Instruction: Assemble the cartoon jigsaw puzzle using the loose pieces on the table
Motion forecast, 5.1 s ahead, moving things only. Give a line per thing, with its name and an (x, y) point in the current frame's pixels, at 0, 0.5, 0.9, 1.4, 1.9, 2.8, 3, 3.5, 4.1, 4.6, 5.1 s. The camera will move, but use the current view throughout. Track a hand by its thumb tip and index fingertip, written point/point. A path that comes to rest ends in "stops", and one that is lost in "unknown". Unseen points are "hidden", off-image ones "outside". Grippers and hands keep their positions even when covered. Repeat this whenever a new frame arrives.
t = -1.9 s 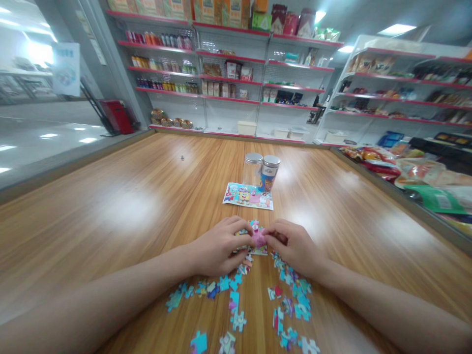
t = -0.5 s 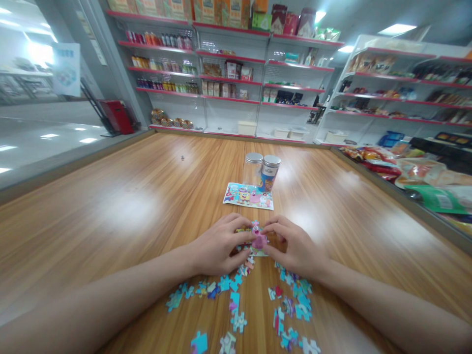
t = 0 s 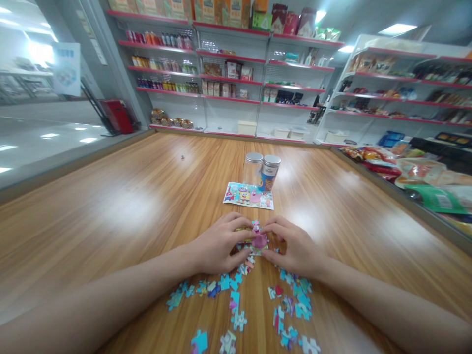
left hand: (250, 252)/(261, 239) (248, 249)/(260, 238) (247, 249)/(253, 246) (247, 247)/(255, 244) (247, 246)/(255, 242) (239, 215)/(232, 226) (240, 221)/(235, 227) (230, 256)/(222, 256) (235, 266)/(225, 265) (235, 261)/(217, 259) (239, 256)/(217, 253)
right hand: (266, 252)/(259, 234) (264, 252)/(259, 238) (264, 252)/(259, 241) (264, 250)/(259, 241) (265, 249)/(259, 240) (269, 237)/(270, 243) (272, 238)/(266, 236) (267, 295)/(246, 283) (269, 323)/(246, 327) (284, 236)/(270, 226) (285, 251)/(264, 226)

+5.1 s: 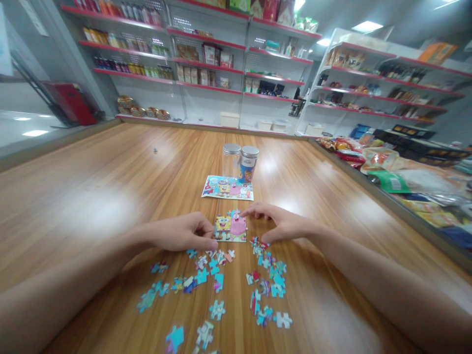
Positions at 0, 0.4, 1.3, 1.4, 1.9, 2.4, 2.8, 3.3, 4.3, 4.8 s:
left hand: (217, 248)/(195, 248) (216, 249)/(195, 247) (218, 250)/(196, 248) (217, 249)/(195, 248) (214, 240)/(190, 242) (212, 240)/(188, 240) (201, 260)/(209, 253) (197, 274)/(209, 257) (196, 275)/(202, 259) (198, 274)/(202, 261)
right hand: (263, 239)/(243, 217) (277, 252)/(278, 243) (275, 287)/(275, 251) (274, 286)/(276, 250) (257, 205)/(278, 216) (258, 211)/(276, 219) (257, 213)/(275, 220) (243, 268)/(237, 261) (237, 278)/(233, 276) (241, 271)/(236, 274)

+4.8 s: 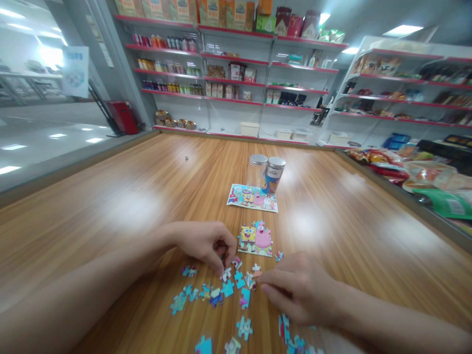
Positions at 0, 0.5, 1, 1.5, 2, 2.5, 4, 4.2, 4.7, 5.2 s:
peach and white puzzle piece: (256, 269) (256, 269) (256, 269) (256, 269) (256, 279) hidden (267, 283) (267, 283) (267, 282) (269, 292)
left hand: (224, 283)/(227, 269) (224, 283)/(225, 269) (226, 282)/(230, 269) (226, 281)/(233, 271) (236, 251)/(241, 251) (244, 247)/(251, 246) (243, 248)/(256, 248) (244, 246)/(256, 247) (242, 243)/(253, 245) (243, 243)/(254, 244)
right hand: (267, 288)/(261, 290) (268, 284)/(262, 287) (268, 283)/(266, 289) (269, 280)/(265, 285) (269, 295)/(257, 290) outside/(237, 302) (273, 268)/(275, 278) (273, 268)/(267, 273) (272, 268)/(262, 268) (270, 278)/(258, 267)

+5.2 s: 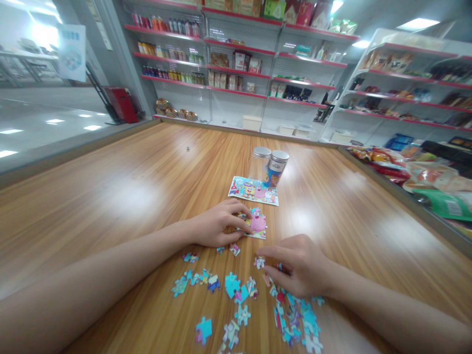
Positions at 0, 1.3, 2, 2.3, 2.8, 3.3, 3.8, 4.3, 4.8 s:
partly assembled cartoon puzzle: (252, 223) (252, 222) (253, 222) (253, 223) (253, 223) (256, 223) (256, 223) (258, 234) (258, 234)
white and lilac puzzle piece: (259, 263) (263, 254) (268, 235) (269, 233) (269, 234) (268, 234) (269, 233) stops
left hand: (244, 234)/(254, 236) (243, 234)/(253, 235) (244, 234)/(254, 235) (244, 234)/(254, 235) (245, 234)/(254, 235) (242, 235)/(259, 238) (242, 236)/(260, 238) (241, 248)/(260, 253) (242, 249)/(261, 253)
right hand: (269, 268)/(258, 258) (268, 256)/(264, 250) (272, 236)/(269, 231) (272, 236)/(269, 231) (277, 232)/(270, 232) (273, 236)/(270, 232) (274, 236)/(273, 232) (275, 230)/(275, 227) (275, 231)/(272, 229)

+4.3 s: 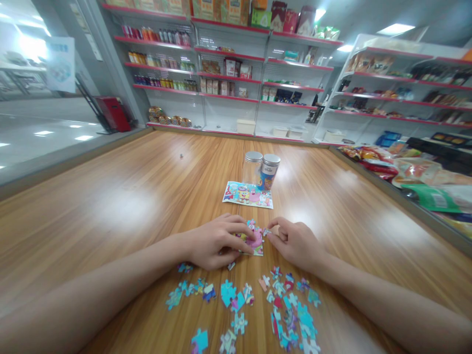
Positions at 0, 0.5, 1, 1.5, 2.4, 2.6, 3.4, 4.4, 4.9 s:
right hand: (271, 233)/(270, 231) (270, 234)/(268, 232) (271, 235)/(268, 231) (275, 236)/(266, 235) (275, 236)/(265, 234) (275, 236)/(265, 234) (274, 236)/(265, 232) (275, 236)/(265, 232) (286, 272)/(276, 287)

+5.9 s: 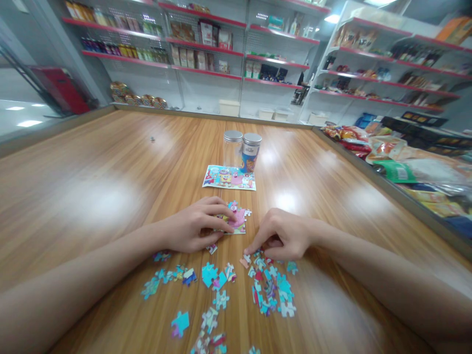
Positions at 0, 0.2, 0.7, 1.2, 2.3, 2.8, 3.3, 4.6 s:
pink and magenta puzzle piece: (212, 249) (212, 249) (212, 249) (212, 249) (212, 249) (221, 247) (233, 245) (242, 245)
left hand: (221, 234)/(236, 234) (220, 233)/(236, 234) (218, 217)/(227, 217) (220, 204)/(224, 207) (222, 230)/(229, 231) (225, 227)/(235, 228) (224, 227)/(235, 228) (221, 233)/(236, 231)
right hand: (269, 254)/(247, 255) (266, 252)/(239, 237) (264, 245)/(248, 245) (263, 246)/(250, 245) (257, 243)/(244, 242) (250, 286)/(226, 260) (251, 259)/(237, 258) (249, 247)/(241, 245)

